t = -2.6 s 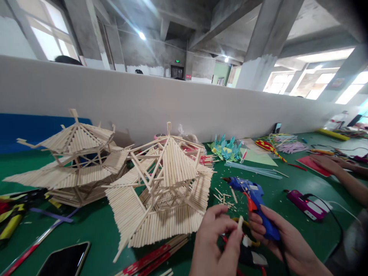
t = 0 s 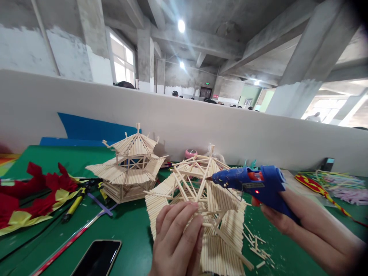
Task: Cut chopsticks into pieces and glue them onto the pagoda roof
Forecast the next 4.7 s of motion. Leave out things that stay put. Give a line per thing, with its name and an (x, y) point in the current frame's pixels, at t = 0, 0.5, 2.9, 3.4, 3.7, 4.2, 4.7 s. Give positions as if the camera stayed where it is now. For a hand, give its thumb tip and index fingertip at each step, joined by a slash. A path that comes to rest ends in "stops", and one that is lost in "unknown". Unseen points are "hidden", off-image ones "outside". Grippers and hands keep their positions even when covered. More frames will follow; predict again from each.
blue hot glue gun: (259, 182) (260, 185) hidden (322, 227) (304, 249) (300, 247) (300, 247)
left hand: (193, 230)/(203, 221) (192, 232)/(202, 222) (191, 191)/(187, 209) (195, 189)/(193, 197) (199, 186)/(196, 198) (221, 186)/(215, 200) (215, 184)/(209, 202)
right hand: (267, 215)/(252, 194) (268, 216)/(254, 201) unknown

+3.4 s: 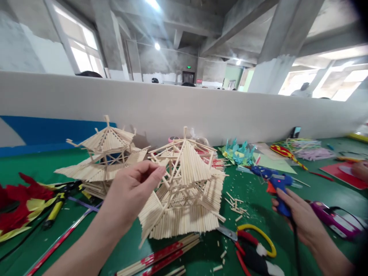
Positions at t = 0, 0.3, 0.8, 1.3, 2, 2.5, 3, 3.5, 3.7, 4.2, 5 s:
blue hot glue gun: (277, 181) (268, 201) (264, 200) stops
short chopstick piece: hidden hidden (180, 173) (179, 173) (173, 171) (173, 169) (174, 166) stops
left hand: (164, 170)/(164, 178) (167, 167)/(165, 178) (184, 163)/(180, 176) (180, 162)/(176, 179) (162, 189)/(179, 174) (164, 183)/(176, 175) (166, 187)/(180, 176) (175, 188)/(180, 177) (176, 188)/(179, 177) (175, 188)/(179, 179) (176, 187)/(180, 180)
right hand: (272, 192)/(274, 194) (267, 204)/(273, 210) (192, 190)/(200, 141) (178, 184)/(186, 138) (176, 186)/(180, 145) (176, 185)/(181, 144) (179, 192)/(182, 147) (210, 159)/(211, 178) (200, 161)/(193, 150) (186, 162)/(180, 141) (187, 163)/(182, 140)

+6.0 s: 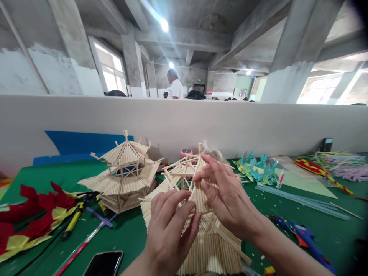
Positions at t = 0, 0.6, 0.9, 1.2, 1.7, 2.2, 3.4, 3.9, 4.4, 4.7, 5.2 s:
left hand: (192, 210)/(198, 207) (190, 211)/(195, 207) (190, 210)/(196, 209) (192, 210)/(198, 207) (194, 217)/(196, 206) (190, 209)/(198, 208) (193, 210)/(198, 210) (199, 237)/(200, 226) unknown
right hand: (205, 186)/(201, 158) (207, 186)/(198, 158) (206, 186)/(200, 157) (206, 190)/(197, 163) (204, 190)/(195, 161) (211, 185)/(206, 155) (199, 180)/(197, 147) (200, 178)/(198, 147) (265, 198)/(257, 211) (228, 209)/(226, 187) (209, 212)/(202, 199)

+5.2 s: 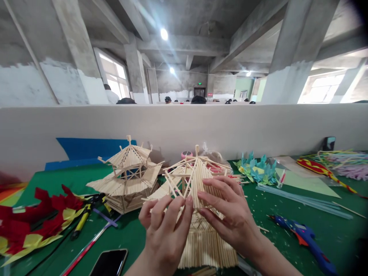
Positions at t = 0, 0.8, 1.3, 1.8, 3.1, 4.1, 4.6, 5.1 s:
short chopstick piece: hidden hidden hidden hidden outside outside outside (203, 259)
left hand: (189, 209)/(194, 202) (191, 208)/(196, 201) (193, 208)/(194, 201) (192, 208)/(195, 201) outside outside unknown
right hand: (204, 208)/(198, 196) (206, 208)/(199, 197) (214, 206)/(219, 174) (213, 207)/(218, 176) outside outside unknown

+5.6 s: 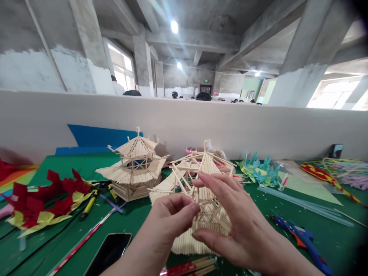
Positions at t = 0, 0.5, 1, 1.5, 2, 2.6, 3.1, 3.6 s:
short chopstick piece: (195, 207) (196, 191) (195, 191) (195, 189) (197, 187) stops
left hand: (202, 203)/(198, 216) (186, 202)/(188, 195) (189, 216)/(194, 209) (198, 201)/(200, 230) (203, 202)/(204, 216) (205, 203)/(205, 216) unknown
right hand: (201, 232)/(198, 177) (200, 209)/(210, 158) (198, 205)/(206, 159) (201, 205)/(205, 161) (210, 207)/(209, 161) (214, 204)/(216, 160) stops

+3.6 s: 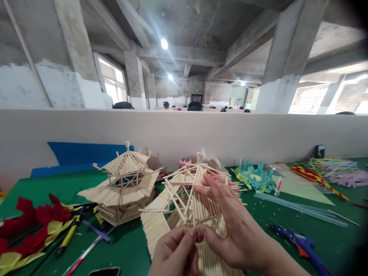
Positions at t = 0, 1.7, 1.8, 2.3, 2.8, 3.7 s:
left hand: (200, 228)/(200, 247) (200, 228)/(201, 246) (200, 228)/(202, 242) (201, 227)/(204, 236) (198, 220)/(205, 237) (202, 220)/(206, 228)
right hand: (210, 227)/(209, 176) (212, 225)/(212, 177) (212, 226)/(211, 178) (208, 231)/(202, 182) (211, 229)/(202, 181) (239, 225)/(236, 177)

